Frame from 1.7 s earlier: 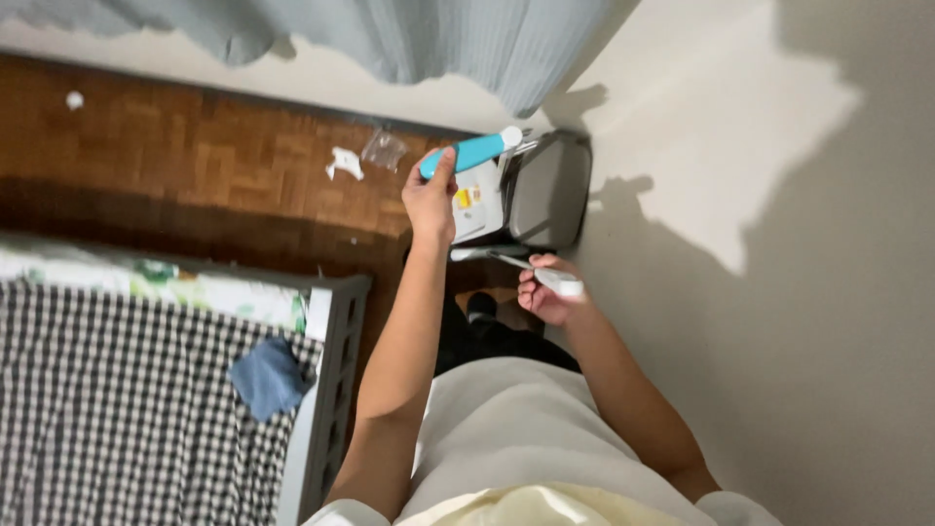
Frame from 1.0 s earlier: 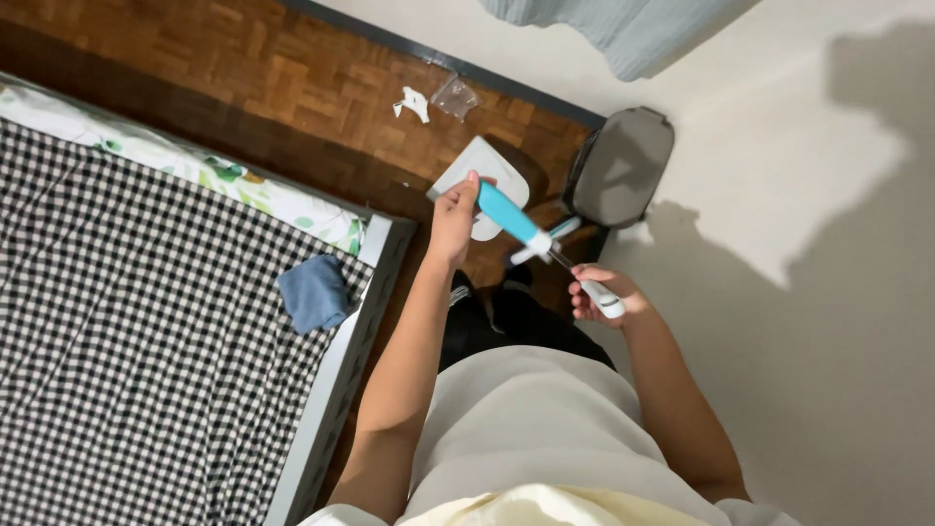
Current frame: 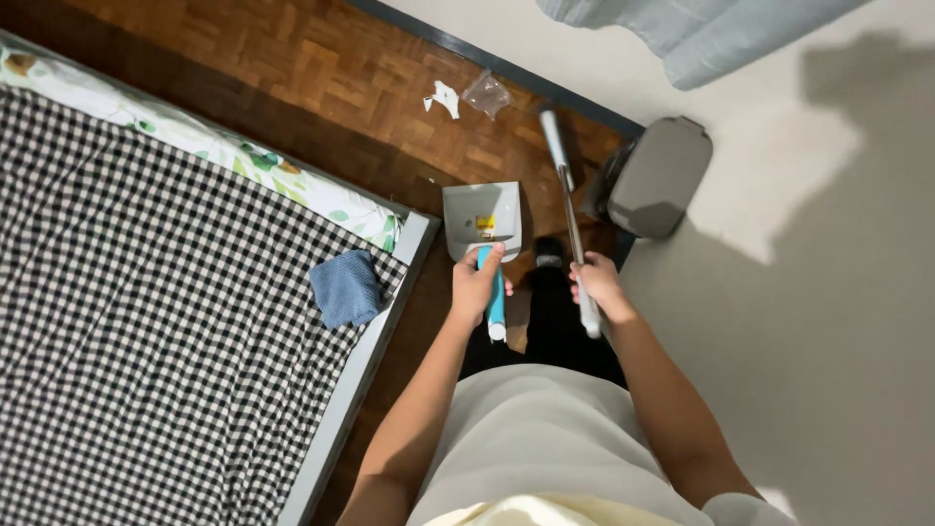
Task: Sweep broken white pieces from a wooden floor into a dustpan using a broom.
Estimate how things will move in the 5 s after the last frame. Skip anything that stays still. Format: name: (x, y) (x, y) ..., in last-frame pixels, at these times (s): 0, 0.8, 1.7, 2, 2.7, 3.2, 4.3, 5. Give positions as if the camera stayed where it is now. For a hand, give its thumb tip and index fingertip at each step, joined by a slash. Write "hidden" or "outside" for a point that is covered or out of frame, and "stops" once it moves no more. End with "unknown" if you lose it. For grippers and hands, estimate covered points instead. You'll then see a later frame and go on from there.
broom with white handle: (570, 212) (592, 169) (542, 126) (542, 155) (527, 154) (503, 124) (534, 174) (545, 193)
gray dustpan with blue handle: (484, 224) (510, 195) (517, 216) (514, 220) (502, 214) (500, 207) (498, 210) (502, 222)
torn white paper piece: (446, 98) (446, 98) (446, 98) (441, 146) (439, 170) (442, 163) (459, 193) (466, 210)
clear plastic wrapper: (486, 95) (486, 95) (479, 95) (481, 148) (479, 164) (481, 157) (503, 192) (521, 213)
left hand: (500, 244)/(501, 259) (541, 229)/(532, 229) (536, 245)/(522, 245) (544, 239)/(531, 237) (538, 226)/(531, 226) (538, 216)/(546, 216) (537, 222)/(546, 217) (535, 223)/(545, 220)
right hand: (574, 264)/(587, 257) (587, 219)/(593, 214) (579, 175)/(578, 159) (585, 177)/(584, 163) (588, 173)/(583, 157) (554, 162)/(545, 148) (598, 181)/(589, 168) (602, 198)/(593, 185)

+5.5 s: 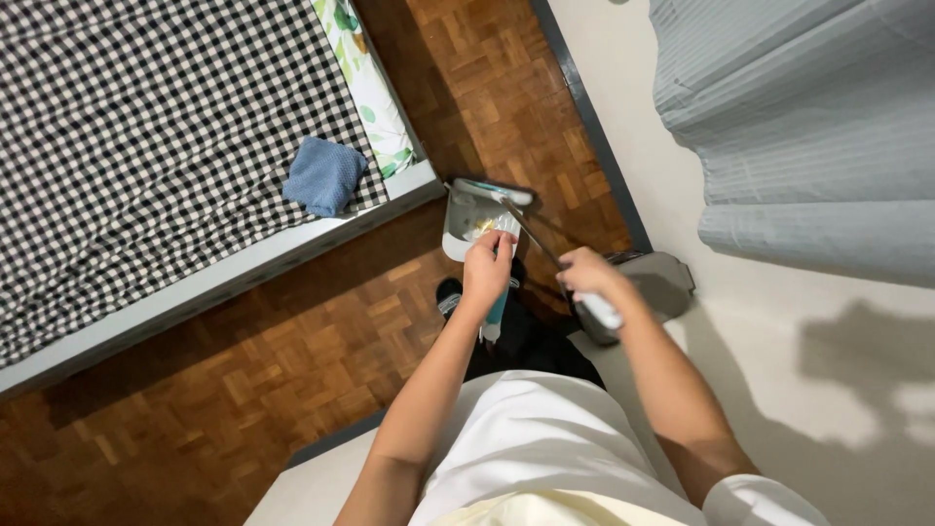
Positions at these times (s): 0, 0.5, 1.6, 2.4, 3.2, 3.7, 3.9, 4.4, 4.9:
broom with white handle: (530, 234) (520, 197) (543, 211) (553, 208) (546, 194) (503, 180) (530, 193) (529, 196) (546, 210)
gray dustpan with blue handle: (479, 224) (481, 224) (498, 215) (497, 216) (500, 225) (508, 229) (507, 230) (502, 234) (483, 244)
torn white paper piece: (463, 197) (463, 197) (463, 197) (463, 197) (463, 197) (463, 197) (463, 197) (463, 197) (458, 228)
clear plastic wrapper: (500, 225) (500, 225) (500, 225) (500, 225) (500, 225) (500, 225) (500, 225) (500, 225) (493, 248)
left hand: (507, 237)/(517, 243) (509, 241)/(518, 245) (516, 221)/(525, 222) (520, 222)/(530, 226) (532, 252)/(537, 255) (524, 253)/(532, 256) (529, 251)/(536, 255) (518, 254)/(522, 260) (472, 259)/(474, 266)
right hand: (562, 277)/(563, 263) (549, 261)/(546, 243) (581, 249)/(579, 235) (596, 243)/(590, 229) (591, 237)/(587, 220) (542, 230)/(534, 217) (572, 242)/(564, 234) (567, 252)/(560, 234) (588, 258)/(587, 239)

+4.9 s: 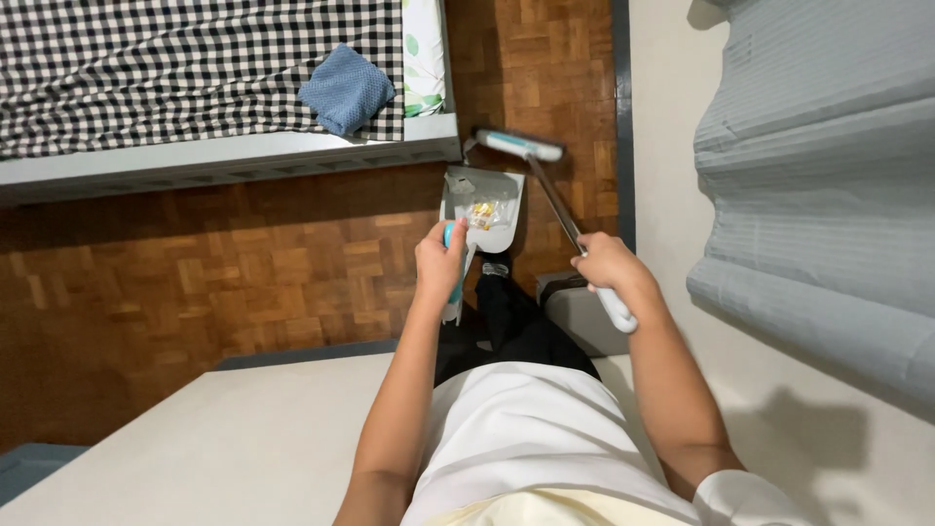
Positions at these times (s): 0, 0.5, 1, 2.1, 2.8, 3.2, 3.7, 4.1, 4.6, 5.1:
broom with white handle: (554, 202) (517, 225) (522, 237) (526, 243) (500, 258) (522, 226) (532, 235) (521, 250) (600, 236) (627, 225)
gray dustpan with blue handle: (481, 212) (451, 220) (443, 226) (432, 241) (425, 237) (431, 231) (434, 228) (446, 229) (508, 222) (597, 171)
torn white paper piece: (462, 187) (431, 194) (422, 202) (410, 223) (403, 215) (406, 211) (411, 207) (428, 207) (505, 198) (613, 142)
clear plastic wrapper: (489, 213) (431, 229) (409, 246) (393, 273) (390, 261) (389, 251) (401, 242) (432, 236) (550, 225) (737, 151)
left hand: (464, 223)/(464, 231) (453, 233)/(450, 240) (460, 251)/(458, 257) (441, 274)/(438, 272) (444, 268)/(450, 271) (444, 266)/(450, 271) (448, 265)/(452, 268) (464, 265)/(466, 267) (510, 260)/(512, 260) (566, 212)/(570, 207)
right hand: (576, 263)/(582, 245) (526, 282)/(534, 266) (532, 292)/(540, 276) (539, 296)/(543, 282) (513, 302)/(515, 305) (529, 273)/(528, 279) (543, 271)/(547, 263) (544, 282)/(546, 273) (586, 261)/(582, 266) (633, 259)/(636, 262)

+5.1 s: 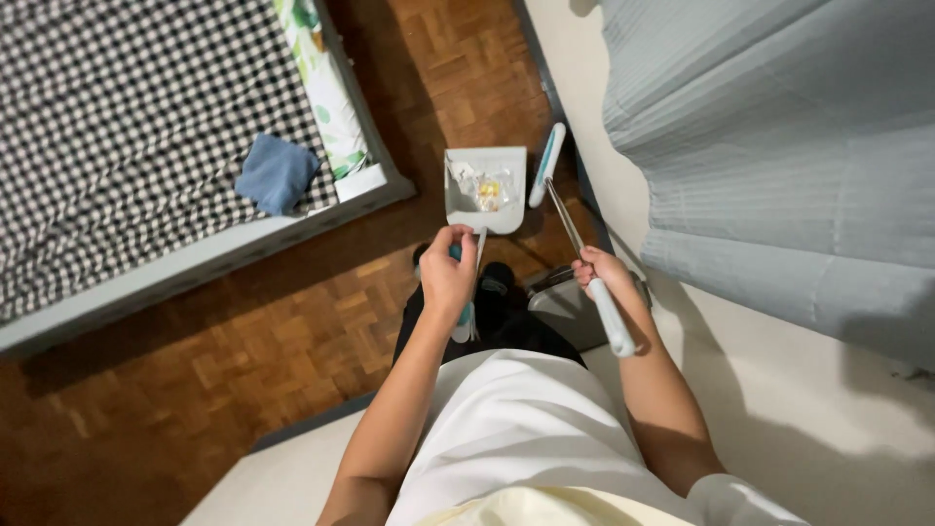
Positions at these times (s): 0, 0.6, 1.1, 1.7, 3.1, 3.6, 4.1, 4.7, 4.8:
broom with white handle: (565, 219) (522, 193) (508, 109) (474, 72) outside outside outside (395, 6) outside
gray dustpan with blue handle: (485, 193) (445, 43) outside outside outside outside outside outside outside
torn white paper piece: (465, 175) (420, 19) outside outside outside outside outside outside outside
clear plastic wrapper: (494, 188) (454, 38) outside outside outside outside outside outside outside
crumpled white paper strip: hidden (345, 56) (345, 56) (345, 56) (345, 56) (345, 56) (345, 56) (343, 32) outside
left hand: (469, 239)/(472, 233) (415, 109)/(421, 100) (358, 22)/(364, 13) outside outside outside (391, 37)/(394, 24) (405, 54)/(409, 41) (407, 54)/(411, 41)
right hand: (581, 250)/(585, 252) (528, 199)/(530, 206) (527, 143)/(528, 149) (483, 88)/(485, 90) (497, 19)/(502, 26) outside outside (437, 1)/(439, 1) outside

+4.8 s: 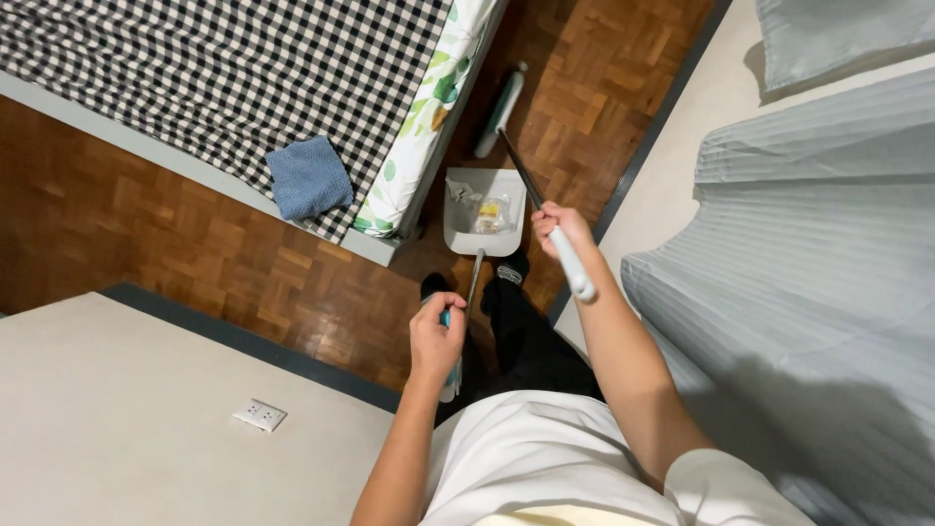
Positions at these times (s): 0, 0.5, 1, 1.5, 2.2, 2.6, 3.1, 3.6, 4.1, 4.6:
broom with white handle: (522, 169) (541, 182) (561, 192) (609, 182) (604, 197) (598, 221) (608, 149) (608, 135) (638, 84) (654, 135)
gray dustpan with blue handle: (484, 215) (488, 221) (495, 224) (503, 225) (514, 196) (532, 157) (537, 97) (545, 50) (581, 13) outside
torn white paper piece: (462, 193) (467, 198) (476, 199) (484, 202) (491, 173) (509, 135) (516, 70) (534, 13) outside outside
clear plastic wrapper: (491, 213) (494, 220) (503, 225) (513, 224) (524, 191) (544, 156) (548, 97) (550, 52) (586, 20) (626, 5)
crumpled white paper strip: (520, 69) (540, 68) (584, 48) stops
left hand: (455, 308)/(465, 309) (467, 309)/(476, 308) (468, 317)/(476, 315) (461, 302)/(472, 301) (477, 275)/(488, 274) (483, 236)/(494, 235) (486, 173)/(496, 172) (498, 131)/(508, 129) (537, 92)/(547, 89) (589, 65)/(598, 62)
right hand: (544, 205)/(547, 203) (565, 210)/(573, 209) (596, 234)/(598, 223) (626, 233)/(626, 223) (612, 237)/(614, 224) (607, 267)/(611, 255) (609, 198)/(610, 187) (618, 178)/(624, 173) (642, 132)/(647, 126) (639, 154)/(629, 159)

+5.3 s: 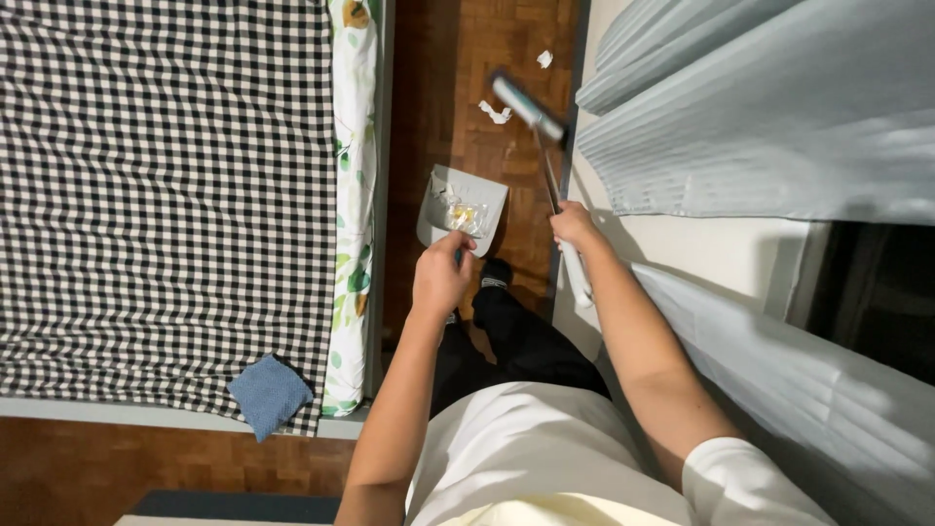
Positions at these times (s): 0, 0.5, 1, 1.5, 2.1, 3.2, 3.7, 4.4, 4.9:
broom with white handle: (548, 171) (547, 163) (540, 162) (567, 118) (543, 130) (519, 198) (507, 207) (515, 215) (522, 213)
gray dustpan with blue handle: (462, 213) (472, 197) (474, 192) (475, 187) (471, 186) (449, 184) (447, 187) (454, 178) (451, 180)
clear plastic wrapper: (467, 216) (478, 199) (480, 196) (480, 191) (477, 190) (454, 190) stops
crumpled white paper strip: (495, 113) (461, 166) (463, 157) (463, 157) (463, 157) (439, 154) (434, 155) (456, 147) (451, 146)
small white paper wad: (545, 58) (545, 58) (545, 58) (519, 107) (489, 164) (467, 180) (465, 179) (475, 176) (473, 176)
left hand: (467, 255)/(471, 251) (479, 239)/(483, 234) (484, 235)/(490, 229) (489, 225)/(495, 223) (484, 209)/(482, 215) (467, 216)/(474, 224) (476, 223)/(476, 226) (463, 219)/(463, 213) (444, 235)/(440, 195)
right hand: (555, 223)/(558, 205) (566, 211)/(572, 195) (568, 208)/(566, 203) (580, 170)/(582, 161) (570, 185)/(570, 176) (562, 244)/(559, 235) (536, 264)/(539, 251) (534, 264)/(540, 256) (516, 267)/(522, 256)

